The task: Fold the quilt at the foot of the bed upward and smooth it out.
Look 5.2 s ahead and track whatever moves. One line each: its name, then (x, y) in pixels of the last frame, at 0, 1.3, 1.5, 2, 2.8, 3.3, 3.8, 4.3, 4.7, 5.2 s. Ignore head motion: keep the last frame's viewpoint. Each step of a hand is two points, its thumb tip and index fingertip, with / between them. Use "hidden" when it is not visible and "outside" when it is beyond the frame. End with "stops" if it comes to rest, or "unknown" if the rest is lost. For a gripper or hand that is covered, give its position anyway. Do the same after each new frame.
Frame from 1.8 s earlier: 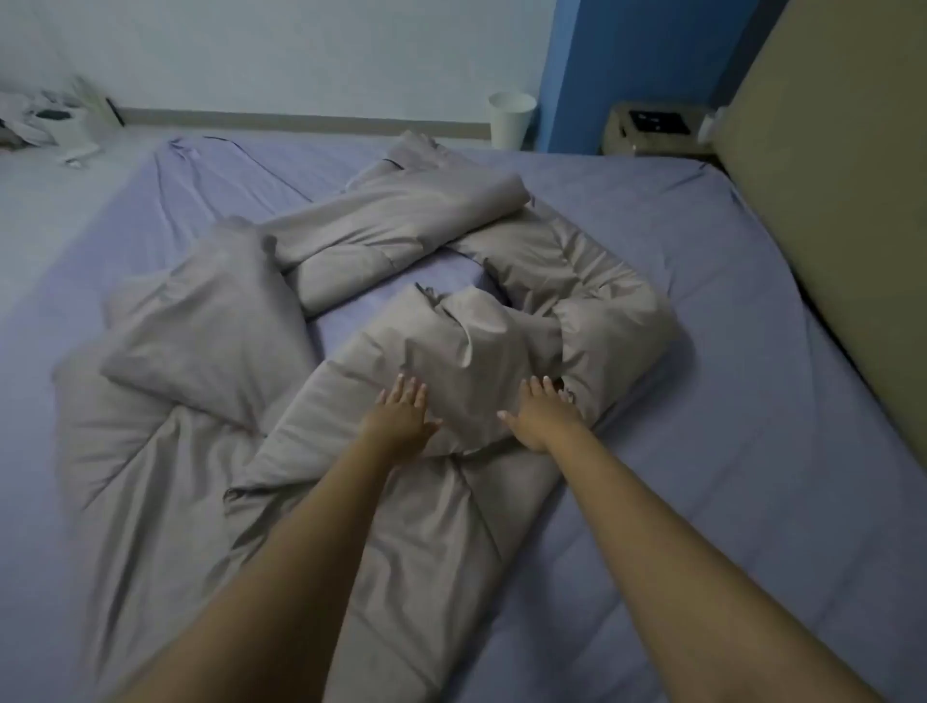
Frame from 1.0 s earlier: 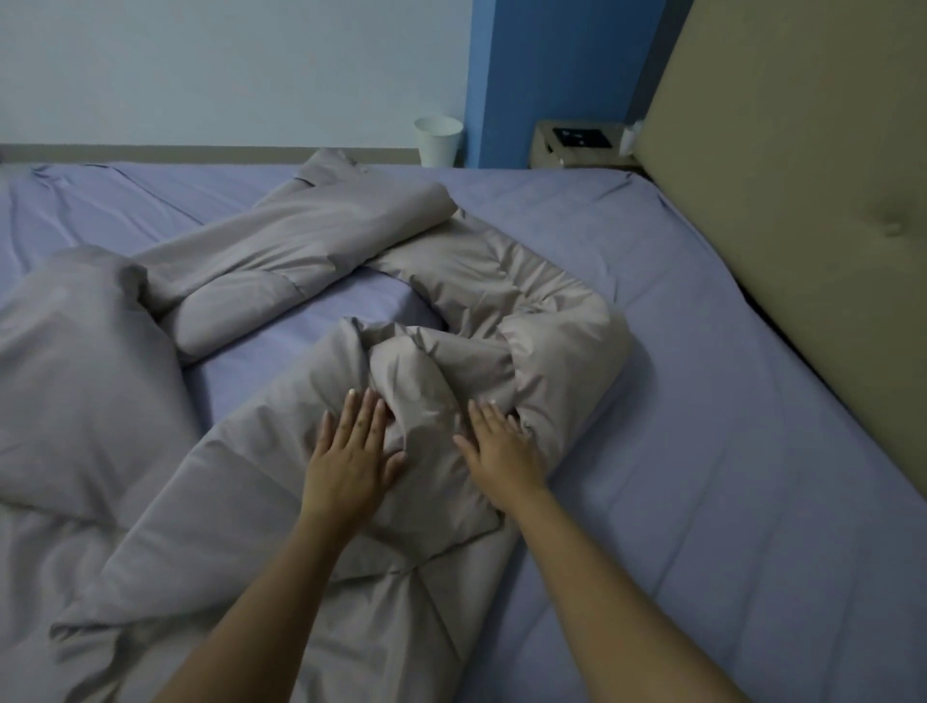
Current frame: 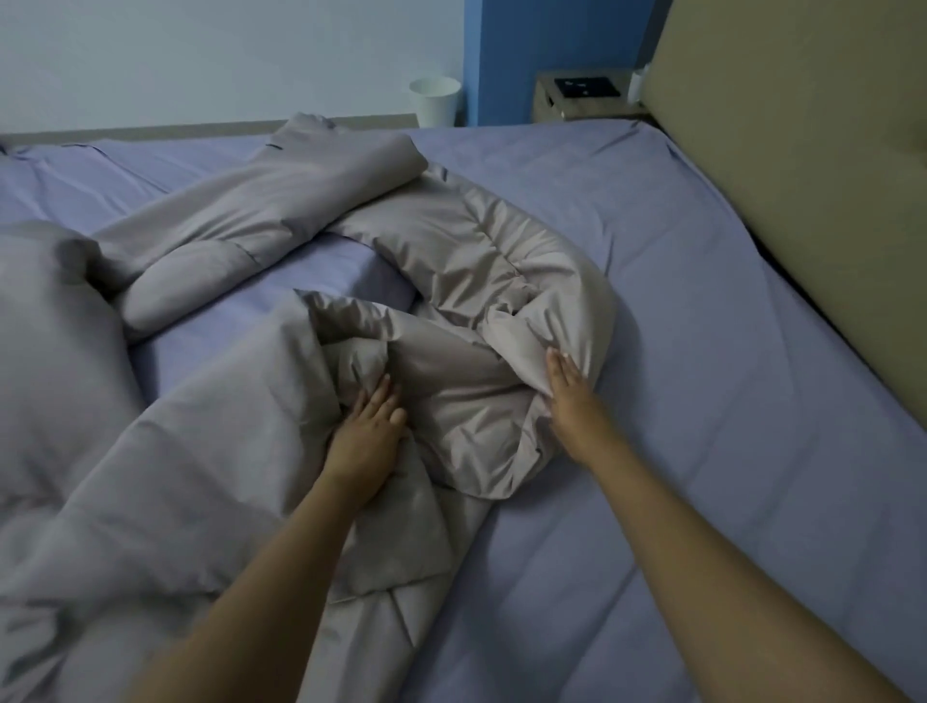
grey-beige quilt: (268, 420) (292, 523) (352, 512) (480, 510) (679, 593) (661, 587) (648, 547) (716, 668) (662, 566) (607, 518)
left hand: (392, 433)/(386, 435) outside/(426, 671) outside outside outside outside outside outside outside outside
right hand: (553, 394)/(556, 345) outside/(484, 672) outside outside outside outside outside outside outside outside

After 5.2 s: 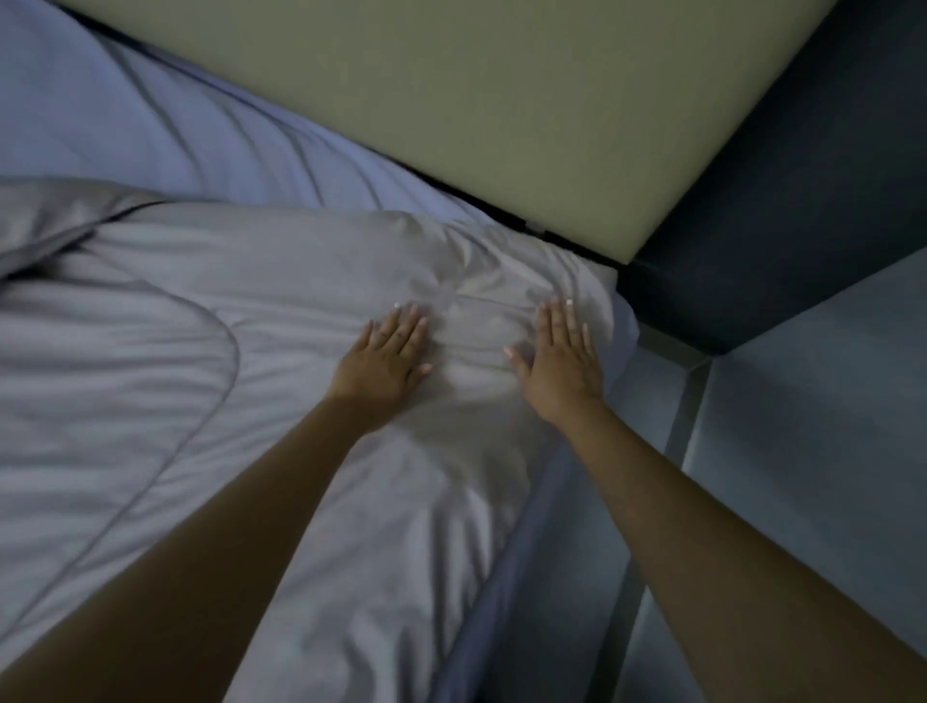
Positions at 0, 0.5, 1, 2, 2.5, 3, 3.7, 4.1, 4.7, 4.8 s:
grey-beige quilt: (232, 391) outside outside outside outside outside outside outside outside outside
left hand: (428, 361)/(419, 318) outside unknown
right hand: (510, 344)/(550, 301) outside/(314, 630) outside unknown

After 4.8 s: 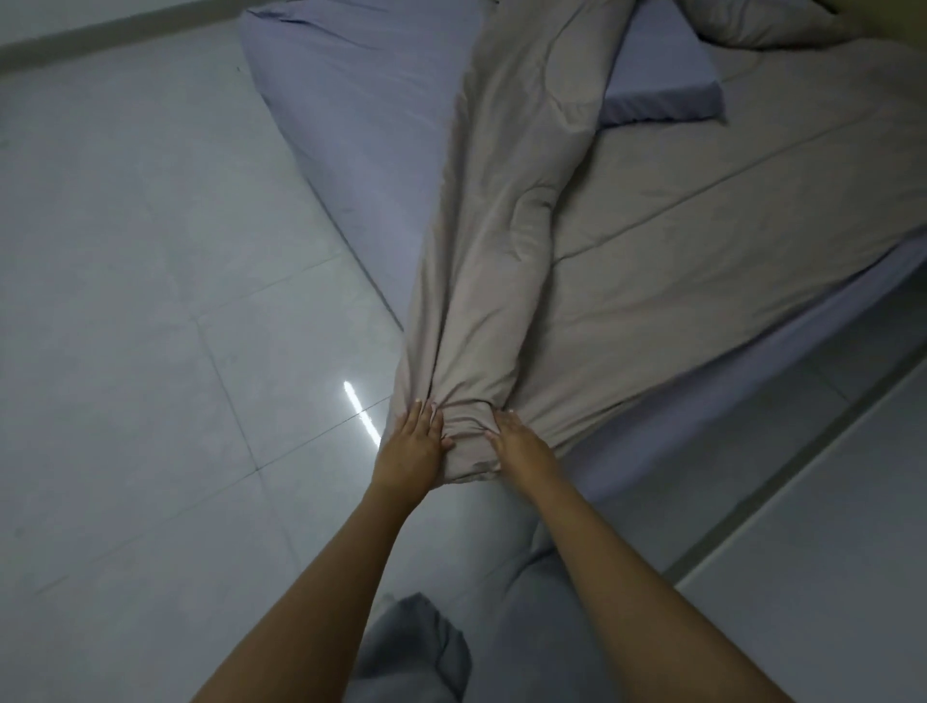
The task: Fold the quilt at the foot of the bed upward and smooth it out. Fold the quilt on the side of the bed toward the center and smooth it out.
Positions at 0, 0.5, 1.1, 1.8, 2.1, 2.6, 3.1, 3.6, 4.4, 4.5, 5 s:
grey-beige quilt: (616, 196) (603, 217) (641, 189) (641, 189) (641, 189) (641, 189) (641, 189) (641, 189) (641, 189) (641, 189) outside
left hand: (449, 435)/(437, 405) (409, 543)/(409, 492) (421, 366)/(416, 326) (301, 72)/(311, 38) outside outside outside outside outside outside outside
right hand: (488, 431)/(494, 406) (496, 520)/(504, 502) (525, 366)/(561, 342) (428, 136)/(476, 135) (432, 28)/(478, 31) outside outside outside outside outside outside

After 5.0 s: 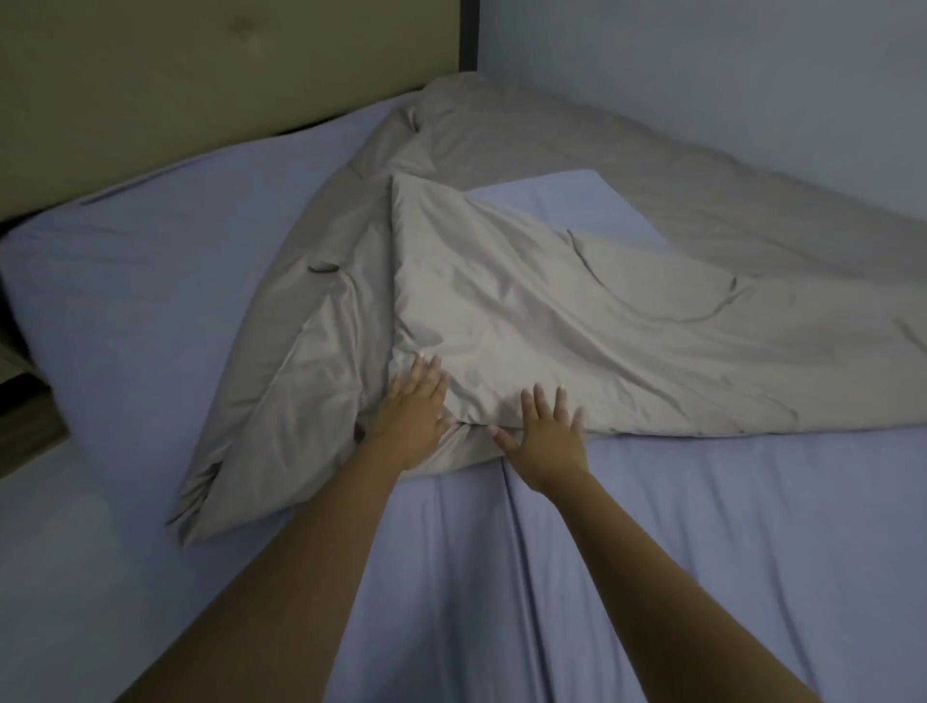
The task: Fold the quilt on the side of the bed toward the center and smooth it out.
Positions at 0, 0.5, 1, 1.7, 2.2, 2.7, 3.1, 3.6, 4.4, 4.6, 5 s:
grey-beige quilt: (594, 304) (503, 327) (632, 357) outside hidden (616, 369) stops
left hand: (454, 414)/(446, 366) (449, 407)/(442, 387) (480, 598)/(453, 588) outside unknown
right hand: (494, 425)/(528, 385) (481, 412)/(486, 398) (541, 573)/(527, 541) outside unknown

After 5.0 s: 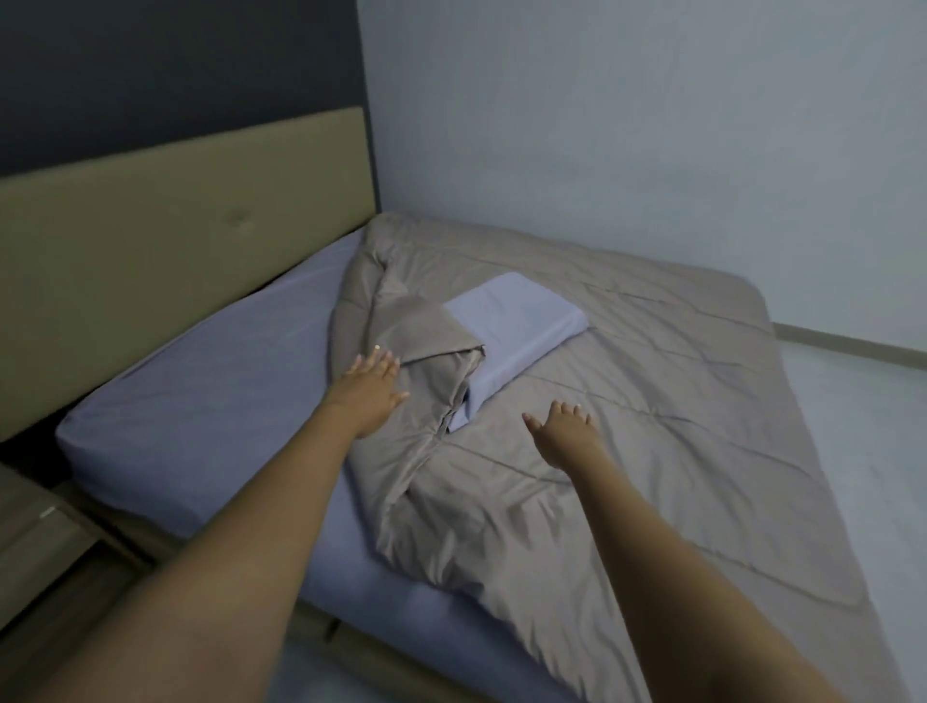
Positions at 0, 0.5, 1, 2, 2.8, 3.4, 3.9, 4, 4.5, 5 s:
grey-beige quilt: (565, 380) (565, 380) (565, 380) (514, 381) (387, 342) (393, 380) (333, 369) (313, 368) (315, 382) (329, 386)
left hand: (403, 388)/(392, 354) (335, 329)/(334, 307) (316, 302)/(326, 286) (409, 354)/(414, 349) (191, 355)/(196, 358) (229, 392)/(227, 395) (121, 373)/(124, 371) (100, 375)/(103, 371) (134, 403)/(123, 391) (135, 401)/(127, 389)
right hand: (526, 414)/(559, 404) (433, 348)/(470, 345) (364, 338)/(398, 345) (432, 342)/(443, 334) (238, 360)/(254, 359) (245, 389)/(260, 392) (139, 379)/(157, 384) (120, 377)/(141, 382) (141, 422)/(171, 406) (150, 410)/(181, 405)

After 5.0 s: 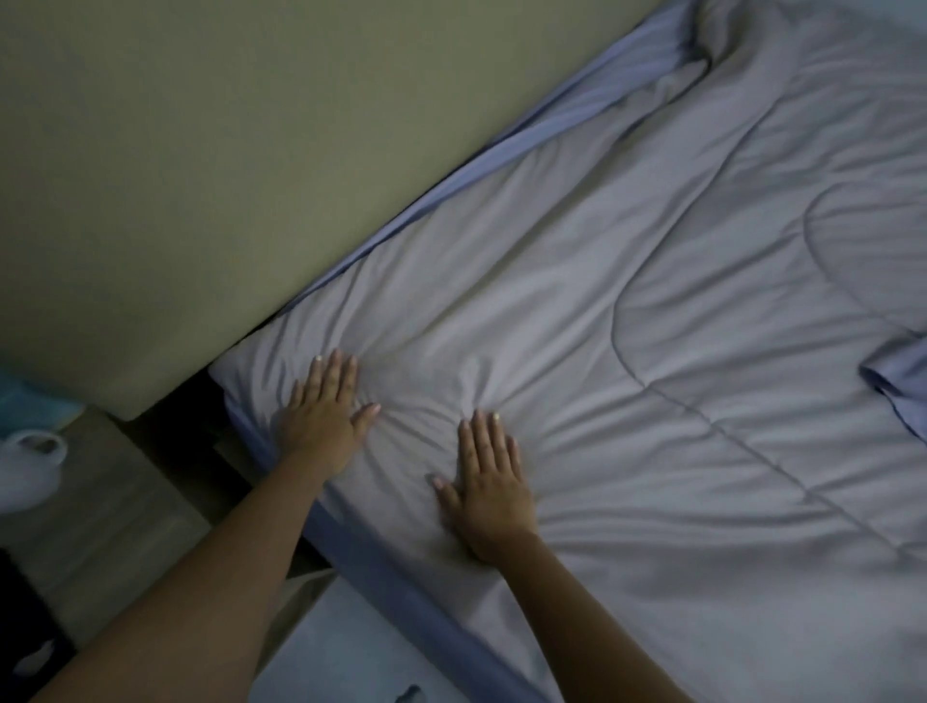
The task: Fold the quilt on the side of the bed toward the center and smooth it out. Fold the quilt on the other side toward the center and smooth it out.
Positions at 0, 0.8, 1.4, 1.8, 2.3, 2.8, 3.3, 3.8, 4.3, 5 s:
grey-beige quilt: (652, 370) outside stops
left hand: (374, 399)/(348, 356) outside unknown
right hand: (435, 464)/(468, 427) outside unknown

